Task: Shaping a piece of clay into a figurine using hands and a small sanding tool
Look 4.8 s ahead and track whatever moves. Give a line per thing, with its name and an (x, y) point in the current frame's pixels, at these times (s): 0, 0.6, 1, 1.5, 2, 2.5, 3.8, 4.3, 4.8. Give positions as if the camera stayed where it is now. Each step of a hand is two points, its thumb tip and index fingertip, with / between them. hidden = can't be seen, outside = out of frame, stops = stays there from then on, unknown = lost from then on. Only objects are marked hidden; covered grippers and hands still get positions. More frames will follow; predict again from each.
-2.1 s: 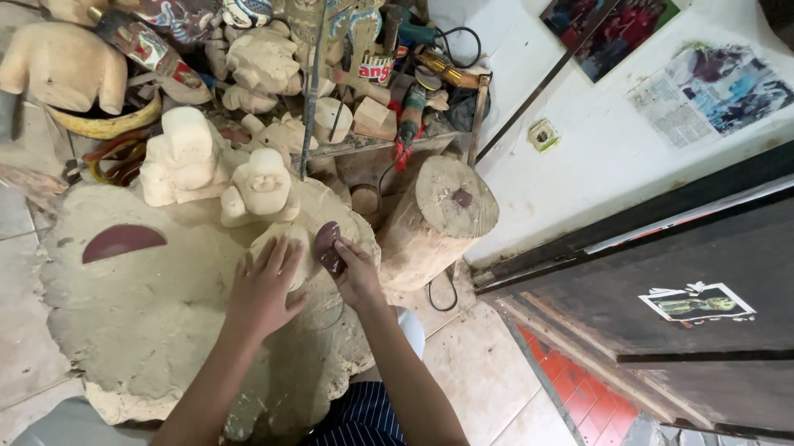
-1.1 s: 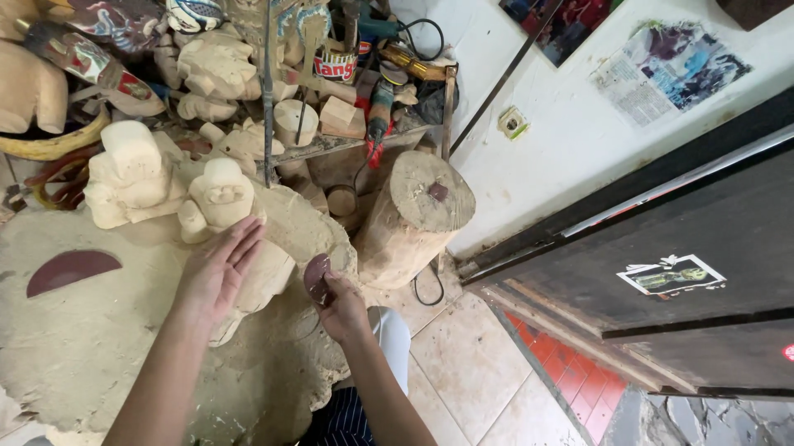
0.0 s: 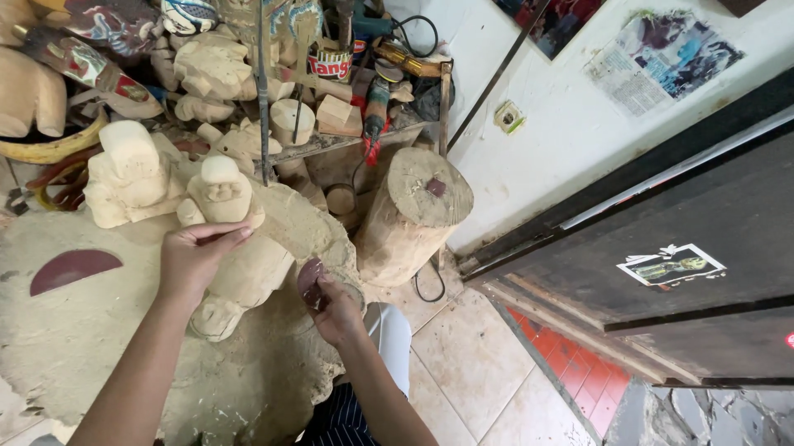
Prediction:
pale roughly carved figurine: (243, 284) (243, 284) (243, 284) (255, 278) (249, 280) (242, 283) (224, 272) (231, 269) (236, 261)
small maroon sandpaper piece: (311, 282) (309, 284) (309, 284) (315, 285) (309, 286) (301, 288) (295, 250) hidden hidden
left hand: (249, 233)/(244, 221) (247, 239)/(239, 229) (236, 231)/(240, 227) (280, 287)/(261, 235) (249, 314)/(245, 259) (240, 327)/(203, 278) (216, 235)/(212, 216) (209, 236)/(237, 237) (214, 238)/(232, 230)
right hand: (321, 279)/(320, 275) (319, 280)/(314, 275) (319, 282)/(314, 276) (322, 279)/(316, 275) (319, 283)/(317, 279) (312, 285)/(308, 280) (305, 245)/(302, 239) (254, 282)/(248, 253) (257, 263)/(255, 237)

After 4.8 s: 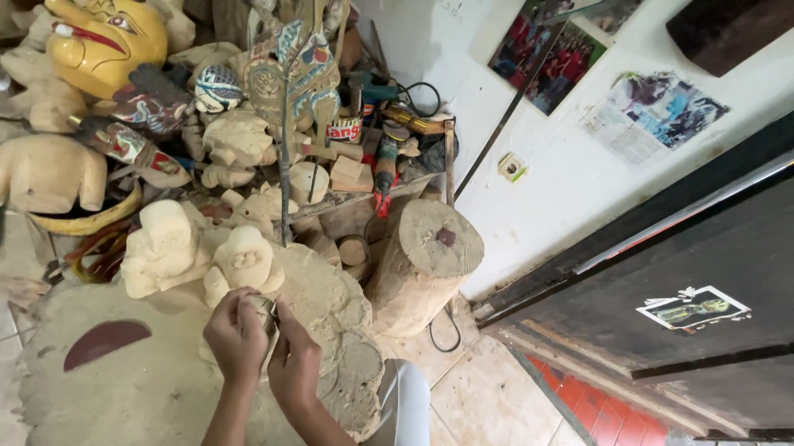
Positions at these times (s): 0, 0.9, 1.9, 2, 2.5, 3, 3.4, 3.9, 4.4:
pale roughly carved figurine: (263, 327) (267, 339) (263, 344) (269, 344) (269, 363) (240, 354) (240, 351) (229, 362) (217, 378)
left hand: (242, 304)/(258, 295) (245, 312)/(258, 299) (282, 323)/(265, 305) (291, 326)/(279, 312) (285, 351)/(292, 346) (214, 337)/(230, 341) (214, 335)/(234, 338) (201, 339)/(228, 345) (173, 372)/(201, 376)
right hand: (282, 326)/(280, 301) (283, 362)/(282, 334) (285, 370)/(280, 348) (284, 365)/(283, 349) (301, 347)/(279, 339) (256, 322)/(239, 315) (252, 314)/(230, 314) (241, 322)/(214, 318) (246, 341)/(220, 330)

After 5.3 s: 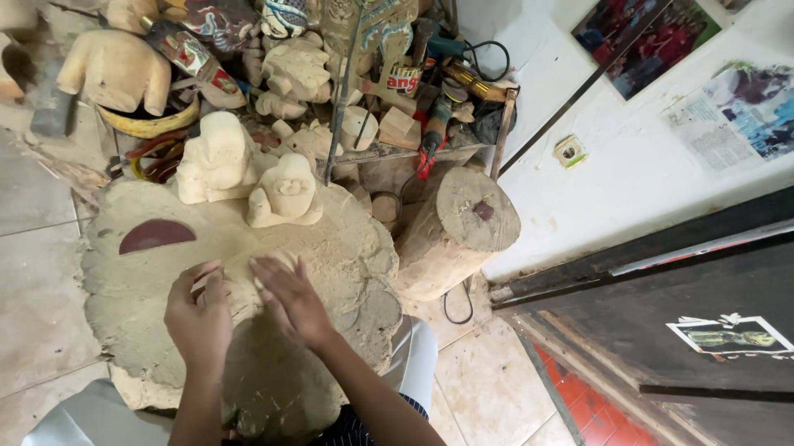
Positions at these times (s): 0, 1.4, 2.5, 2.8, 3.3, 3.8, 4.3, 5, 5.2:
pale roughly carved figurine: (246, 287) (283, 288) (266, 271) (257, 272) (261, 273) (266, 268) (272, 259) stops
left hand: (215, 277)/(220, 266) (272, 292)/(273, 263) (248, 268)/(254, 245) (219, 267)/(231, 249) (218, 272)/(237, 261) (232, 260)/(247, 252) (250, 246)/(254, 248) (247, 251)/(253, 251) (252, 246)/(257, 247)
right hand: (270, 287)/(257, 258) (304, 268)/(294, 243) (290, 252)/(273, 237) (288, 259)/(277, 238) (291, 272)/(283, 243) (294, 270)/(287, 243) (292, 265)/(286, 233) (285, 241)/(267, 227) (287, 238)/(265, 224)

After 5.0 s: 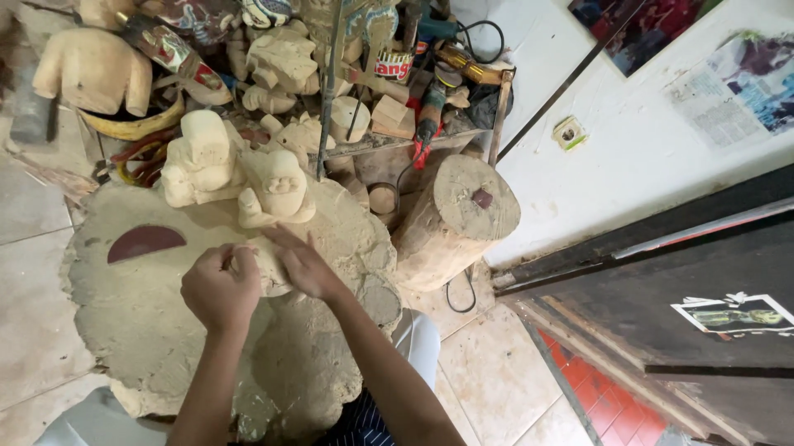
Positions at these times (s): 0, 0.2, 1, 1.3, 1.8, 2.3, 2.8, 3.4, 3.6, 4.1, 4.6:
pale roughly carved figurine: (266, 266) (267, 266) (265, 266) (256, 264) (250, 271) (269, 265) (259, 268) (258, 265) (257, 263) (260, 265) (255, 273)
small maroon sandpaper piece: hidden hidden hidden hidden (259, 268) (304, 256) (271, 261) hidden hidden hidden hidden
left hand: (236, 254)/(243, 253) (241, 249)/(247, 249) (239, 250)/(244, 251) (239, 251)/(240, 251) (226, 257)/(235, 251) (237, 252)/(242, 255) (237, 253)/(240, 253) (235, 256)/(245, 256) (238, 256)/(242, 258) (226, 261)/(239, 259) (204, 282)/(223, 270)
right hand: (275, 242)/(256, 228) (277, 238)/(255, 225) (275, 252)/(262, 217) (267, 258)/(256, 236) (260, 288)/(257, 247) (306, 272)/(300, 241) (283, 271)/(271, 237) (278, 258)/(264, 232) (276, 251)/(258, 234) (284, 250)/(265, 230) (288, 268)/(278, 236)

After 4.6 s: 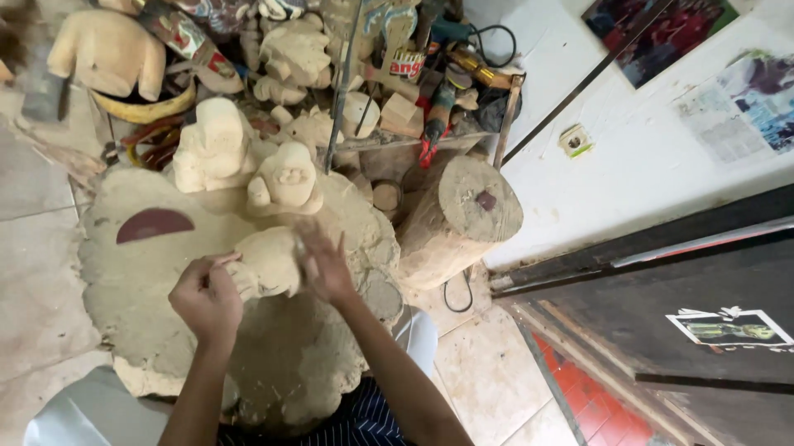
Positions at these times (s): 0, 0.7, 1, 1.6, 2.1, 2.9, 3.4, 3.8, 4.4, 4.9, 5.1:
small maroon sandpaper piece: hidden (334, 259) (305, 243) hidden hidden hidden hidden hidden hidden hidden hidden
left hand: (216, 271)/(234, 260) (246, 270)/(239, 248) (247, 269)/(241, 256) (238, 274)/(216, 247) (243, 276)/(218, 250) (245, 278)/(222, 251) (243, 275)/(223, 251) stops
right hand: (297, 261)/(289, 229) (344, 249)/(341, 245) (315, 251)/(304, 234) (276, 259)/(267, 253) (265, 277)/(253, 274) (267, 270)/(260, 263) (275, 260)/(270, 254) (281, 258)/(272, 252) (283, 257)/(274, 248) (286, 250)/(275, 240) (284, 257)/(272, 248)

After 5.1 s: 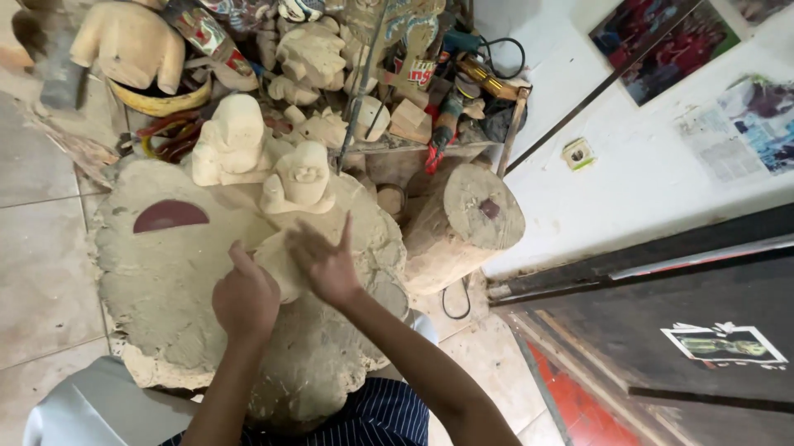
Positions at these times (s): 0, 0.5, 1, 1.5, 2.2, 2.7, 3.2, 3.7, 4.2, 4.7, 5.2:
left hand: (255, 269)/(239, 245) (254, 269)/(239, 246) (252, 269)/(241, 247) (258, 272)/(241, 249) (253, 270)/(239, 247) (254, 267)/(240, 246) (255, 262)/(247, 250) (287, 274)/(284, 247) (284, 280)/(283, 248) (307, 272)/(307, 239) (281, 262)/(269, 226)
right hand: (296, 256)/(284, 247) (285, 256)/(278, 249) (288, 258)/(284, 250) (282, 262)/(271, 255) (290, 251)/(285, 246) (300, 250)/(292, 243) (362, 268)/(348, 250) (326, 288)/(312, 267) stops

